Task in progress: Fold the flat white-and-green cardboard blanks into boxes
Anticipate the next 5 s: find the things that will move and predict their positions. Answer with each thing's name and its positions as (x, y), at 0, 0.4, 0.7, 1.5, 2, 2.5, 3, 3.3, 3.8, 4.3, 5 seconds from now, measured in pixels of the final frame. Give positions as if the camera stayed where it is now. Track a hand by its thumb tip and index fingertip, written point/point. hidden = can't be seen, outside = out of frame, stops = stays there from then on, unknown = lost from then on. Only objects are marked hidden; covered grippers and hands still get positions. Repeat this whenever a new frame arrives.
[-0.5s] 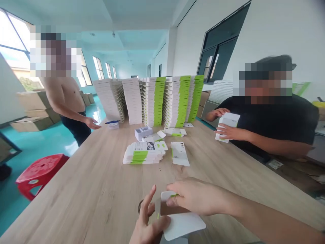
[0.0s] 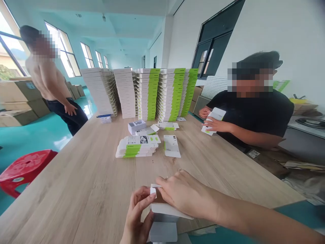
white-and-green cardboard box: (165, 212) (167, 208) (166, 210) (167, 209) (162, 188) (161, 185) (161, 185) (161, 184) (159, 180) stops
left hand: (151, 210)/(153, 195) (155, 209)/(161, 197) (152, 208)/(160, 191) (151, 206)/(164, 184) (157, 191)/(156, 186) (152, 168)/(154, 186) (155, 172)/(153, 180) (153, 180)/(150, 173) (154, 176)/(153, 169) (155, 176)/(152, 172) (154, 170)/(154, 173)
right hand: (163, 187)/(164, 190) (144, 174)/(138, 139) (160, 148)/(153, 142) (177, 193)/(168, 189) (174, 177)/(168, 183) (167, 167)/(162, 163) (169, 173)/(173, 178) (169, 171)/(174, 176) (166, 163)/(168, 165) (168, 167)/(167, 170) (170, 168)/(167, 174)

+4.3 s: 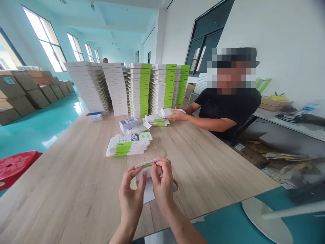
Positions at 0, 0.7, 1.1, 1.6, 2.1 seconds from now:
left hand: (143, 174)/(141, 170) (142, 168)/(143, 171) (137, 171)/(144, 169) (137, 176)/(141, 177) (139, 176)/(140, 173)
right hand: (156, 164)/(155, 167) (158, 166)/(156, 171) (156, 165)/(157, 171) (155, 169)/(157, 175) (157, 166)/(159, 173)

